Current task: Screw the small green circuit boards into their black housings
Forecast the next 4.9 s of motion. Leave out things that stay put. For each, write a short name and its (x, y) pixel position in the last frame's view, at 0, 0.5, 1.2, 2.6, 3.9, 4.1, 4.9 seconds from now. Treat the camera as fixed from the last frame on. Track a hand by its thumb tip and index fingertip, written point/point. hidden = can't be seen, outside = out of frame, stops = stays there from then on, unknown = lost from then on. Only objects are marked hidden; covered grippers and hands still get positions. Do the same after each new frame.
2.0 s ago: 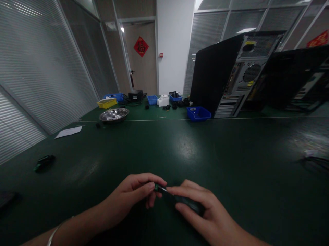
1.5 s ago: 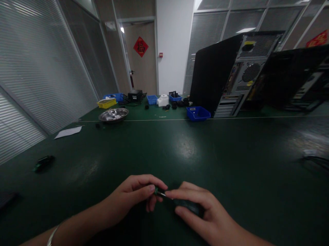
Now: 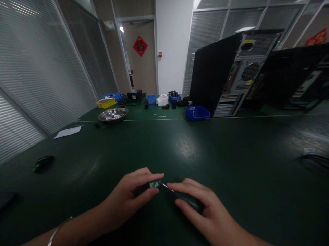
small black housing: (153, 184) (158, 186) (157, 184) (154, 195) (166, 199) (166, 199) (164, 203)
small green circuit board: (154, 184) (158, 186) (156, 184) (171, 218) (170, 210) (170, 209) hidden
left hand: (157, 188)/(168, 176) (157, 184)/(167, 182) (155, 180)/(166, 187) (162, 208)/(162, 202) (169, 215)/(175, 195) (170, 215)/(176, 193) (168, 218)/(176, 205)
right hand: (177, 199)/(164, 186) (176, 202)/(164, 189) (177, 202)/(164, 188) (177, 202)/(170, 189) (174, 207)/(175, 211) (175, 207)/(174, 211) (172, 208)/(172, 212)

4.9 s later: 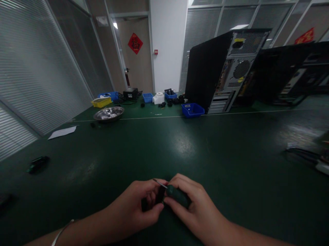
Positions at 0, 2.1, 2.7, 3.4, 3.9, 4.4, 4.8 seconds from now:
green-handled screwdriver: (175, 193) (181, 188) (181, 186) (180, 188) (179, 190) stops
small black housing: (159, 195) (81, 139) (148, 167) (146, 172) (148, 179) (150, 181) (150, 181)
small green circuit board: hidden hidden (148, 166) (145, 172) (148, 179) stops
left hand: (162, 208)/(170, 196) (83, 133)/(83, 132) (147, 164)/(154, 162) (151, 177)/(155, 169) (154, 184)/(160, 178) (155, 189)/(161, 181) (154, 187)/(161, 179)
right hand: (166, 199)/(166, 202) (170, 194)/(170, 198) (173, 188)/(167, 178) (173, 189)/(161, 179) (172, 193)/(160, 183) (171, 194)/(159, 183) (171, 195)/(159, 185)

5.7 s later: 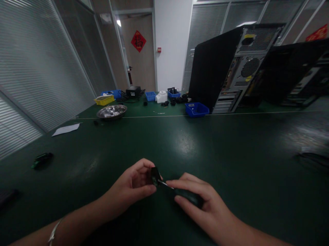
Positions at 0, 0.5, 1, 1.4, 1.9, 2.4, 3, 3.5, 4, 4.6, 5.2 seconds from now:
green-handled screwdriver: (185, 195) (184, 194) (185, 191) (185, 192) (184, 193) (184, 194) (186, 187) (178, 211) (184, 197) (181, 203) (182, 204)
small black housing: (156, 176) (157, 176) (158, 173) (156, 178) (158, 181) (158, 178) (151, 205) (154, 183) (159, 184) (164, 192) (164, 193)
small green circuit board: (155, 180) (154, 176) (156, 174) (155, 178) (157, 180) (156, 176) (161, 197) (165, 216) (171, 202) hidden hidden
left hand: (157, 188)/(159, 173) (151, 174)/(164, 171) (152, 175)/(163, 169) (153, 176)/(164, 174) (157, 177)/(166, 180) (157, 174)/(164, 176) (164, 224)/(159, 215) (161, 194)/(160, 183) (161, 192)/(164, 177) (168, 211)/(173, 188) (168, 209)/(177, 188)
right hand: (176, 197)/(164, 185) (177, 196)/(164, 184) (177, 193)/(165, 182) (177, 192)/(165, 181) (177, 195)/(164, 183) (177, 195)/(164, 183) (178, 188)/(167, 178) (176, 217)/(163, 209) (176, 202)/(173, 208) (177, 209)/(169, 197) (178, 209)/(168, 202)

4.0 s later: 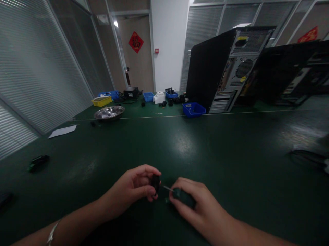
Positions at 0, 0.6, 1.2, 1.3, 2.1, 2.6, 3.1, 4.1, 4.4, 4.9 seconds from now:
green-handled screwdriver: (180, 195) (178, 201) (178, 203) (178, 203) (182, 194) (183, 191) (182, 189) (179, 192) stops
small black housing: (155, 184) (161, 191) (160, 193) (160, 193) (132, 150) (92, 138) (122, 142) (151, 178) stops
small green circuit board: (168, 201) hidden hidden hidden hidden hidden hidden (151, 178) stops
left hand: (158, 191)/(161, 176) (164, 209)/(170, 187) (164, 208)/(173, 186) (165, 209)/(174, 189) (132, 153)/(135, 146) (92, 133)/(94, 132) (122, 144)/(124, 137) (154, 184)/(160, 177) (153, 183)/(160, 177) (154, 182)/(160, 177)
right hand: (172, 201)/(170, 206) (173, 207)/(165, 196) (174, 207)/(164, 201) (174, 206)/(163, 201) (175, 198)/(169, 196) (174, 195)/(170, 195) (173, 195)/(168, 188) (174, 196)/(161, 182) stops

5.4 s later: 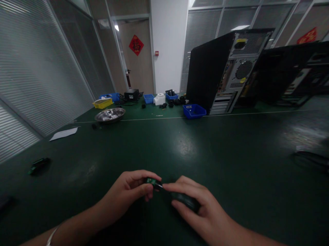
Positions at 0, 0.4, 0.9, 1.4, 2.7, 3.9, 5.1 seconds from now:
green-handled screwdriver: (181, 198) (183, 194) (182, 194) (181, 195) (182, 206) (181, 221) (179, 198)
small black housing: (154, 183) (150, 177) (154, 175) (151, 182) hidden (151, 181) (161, 203)
small green circuit board: (152, 182) (148, 176) (151, 176) (151, 182) hidden hidden (169, 215)
left hand: (155, 187)/(161, 181) (153, 180)/(159, 173) (150, 174)/(158, 169) (155, 185)/(164, 179) (164, 215)/(171, 226) (155, 184)/(154, 170) (170, 226)/(170, 193)
right hand: (175, 202)/(162, 188) (175, 197)/(162, 184) (174, 197)/(162, 184) (175, 199)/(162, 185) (175, 215)/(165, 198) (187, 235)/(172, 235) (168, 209)/(171, 213)

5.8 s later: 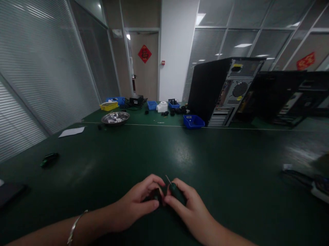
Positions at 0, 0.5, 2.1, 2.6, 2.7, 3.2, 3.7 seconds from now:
green-handled screwdriver: (176, 191) (183, 188) hidden hidden hidden (182, 193) (181, 197)
small black housing: (156, 195) (121, 180) (70, 168) (69, 170) (70, 168) (138, 182) (153, 187)
left hand: (161, 204)/(166, 189) (123, 172)/(131, 171) (69, 167)/(76, 158) (68, 161)/(74, 158) (67, 161)/(74, 158) (136, 178)/(143, 174) (155, 193)/(158, 185)
right hand: (164, 198)/(168, 201) (174, 190)/(178, 199) unknown

